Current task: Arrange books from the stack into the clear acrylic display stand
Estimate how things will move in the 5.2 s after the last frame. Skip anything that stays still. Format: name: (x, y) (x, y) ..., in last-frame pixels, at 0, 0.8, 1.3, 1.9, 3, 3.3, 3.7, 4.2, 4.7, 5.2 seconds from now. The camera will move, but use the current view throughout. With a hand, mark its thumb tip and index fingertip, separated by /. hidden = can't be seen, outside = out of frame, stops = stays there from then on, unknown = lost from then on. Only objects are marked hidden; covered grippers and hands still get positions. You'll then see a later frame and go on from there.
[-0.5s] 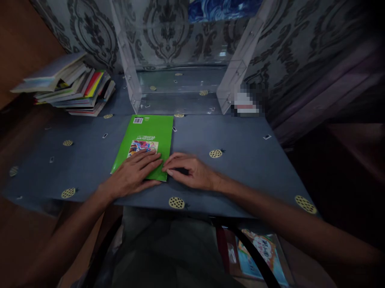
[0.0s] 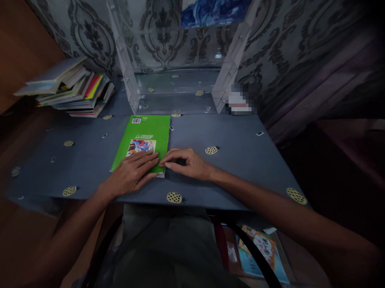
green Journey to the West book: (144, 143) (144, 143) (142, 144) (127, 147) (132, 146) (127, 145) (129, 146) (130, 147) (129, 148) (125, 146)
left hand: (156, 173)/(160, 162) (156, 176)/(161, 161) (167, 175)/(171, 161) (141, 162)/(140, 153) (159, 156)/(161, 143) (157, 161)/(157, 144) (151, 160)/(150, 147) (148, 153)/(148, 147) (149, 155)/(149, 148) (140, 167)/(141, 150)
right hand: (164, 164)/(160, 166) (162, 184)/(162, 186) (167, 123)/(163, 119) (164, 137)/(161, 142) (167, 140)/(166, 150) (162, 155)/(163, 159) (166, 139)/(160, 144) (169, 132)/(162, 139) (169, 134)/(162, 142) (162, 156)/(157, 157)

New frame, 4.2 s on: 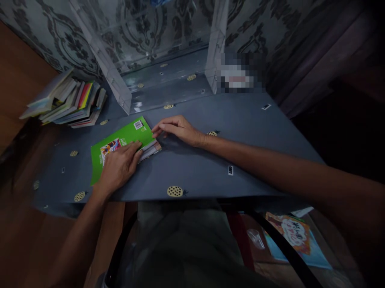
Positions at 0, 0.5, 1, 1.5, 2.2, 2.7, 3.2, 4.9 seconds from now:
green Journey to the West book: (122, 148) (122, 149) (119, 148) (117, 150) (117, 146) (116, 147) (117, 148) (137, 142)
left hand: (142, 151)/(143, 145) (143, 152)/(144, 146) (138, 166)/(137, 149) (129, 189)/(125, 159) (125, 176)/(125, 159) (118, 172)/(124, 161) (112, 159)/(111, 149) (118, 129)/(113, 112)
right hand: (157, 126)/(152, 134) (157, 128)/(153, 137) (156, 151)/(153, 154) (148, 127)/(144, 131) (140, 136)/(135, 139) (137, 176)/(116, 176) (135, 174)/(127, 175) (139, 122)/(134, 121)

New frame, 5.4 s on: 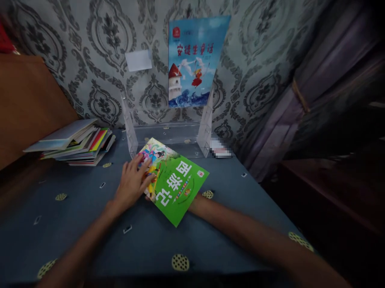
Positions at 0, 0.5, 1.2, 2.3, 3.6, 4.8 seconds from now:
green Journey to the West book: (170, 178) (153, 192) (159, 197) (168, 194) (168, 198) (169, 189)
left hand: (152, 175)/(152, 160) (154, 170)/(155, 163) (151, 175)/(152, 170) unknown

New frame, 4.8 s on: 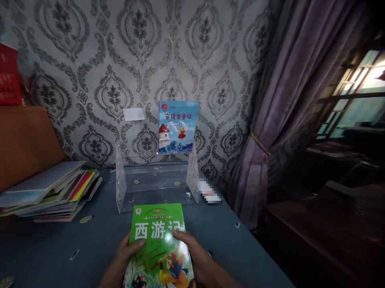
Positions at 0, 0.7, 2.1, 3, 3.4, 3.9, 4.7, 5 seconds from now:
green Journey to the West book: (159, 254) (159, 267) (172, 227) (172, 212) (175, 211) (176, 216) (176, 209) (179, 199)
left hand: (146, 238)/(145, 230) (153, 240)/(148, 227) (161, 249)/(163, 233) (166, 231)/(163, 223) (172, 222)/(168, 213) (171, 225)/(167, 217) (170, 221)/(161, 209) (174, 208)/(163, 195)
right hand: (171, 231)/(163, 230) (173, 221)/(167, 223) (182, 228)/(181, 220) (188, 226)/(182, 215) (191, 223)/(188, 215) (192, 226)/(188, 222) (197, 218)/(194, 213) (196, 206)/(195, 201)

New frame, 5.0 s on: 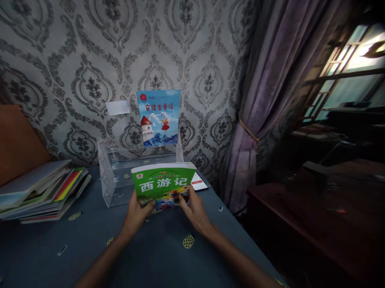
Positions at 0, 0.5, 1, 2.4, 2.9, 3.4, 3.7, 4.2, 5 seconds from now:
green Journey to the West book: (163, 190) (160, 169) (161, 151) (167, 130) (165, 133) (161, 137) stops
left hand: (156, 198)/(147, 188) (153, 179)/(143, 167) (151, 162)/(142, 148) (158, 140)/(149, 127) (157, 141)/(150, 129) (155, 144)/(148, 134) (154, 144)/(145, 139) (148, 145)/(142, 141) (148, 145)/(141, 141)
right hand: (179, 194)/(178, 190) (175, 175)/(175, 171) (174, 158)/(175, 154) (175, 137)/(177, 127) (176, 140)/(177, 137) (176, 139)/(177, 131) (178, 140)/(178, 131) (178, 139)/(178, 134) (178, 140)/(177, 134)

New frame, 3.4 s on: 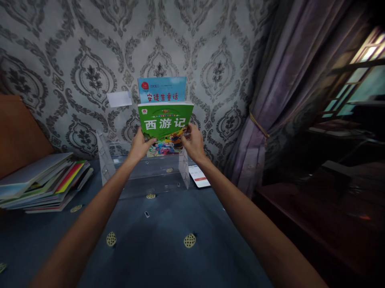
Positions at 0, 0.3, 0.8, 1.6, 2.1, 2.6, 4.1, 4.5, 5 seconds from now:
left hand: (157, 138)/(150, 127) (156, 138)/(147, 132) (149, 139)/(143, 135) (150, 139)/(143, 135) (149, 138)/(141, 135) (147, 137)/(142, 134) (144, 150)/(140, 141) (144, 133)/(146, 138) (144, 127)/(146, 137)
right hand: (180, 133)/(181, 124) (182, 134)/(182, 124) (182, 133)/(182, 128) (182, 134)/(181, 128) (182, 137)/(181, 131) (184, 136)/(182, 131) (182, 149)/(183, 140) (184, 127)/(180, 128) (182, 122)/(181, 122)

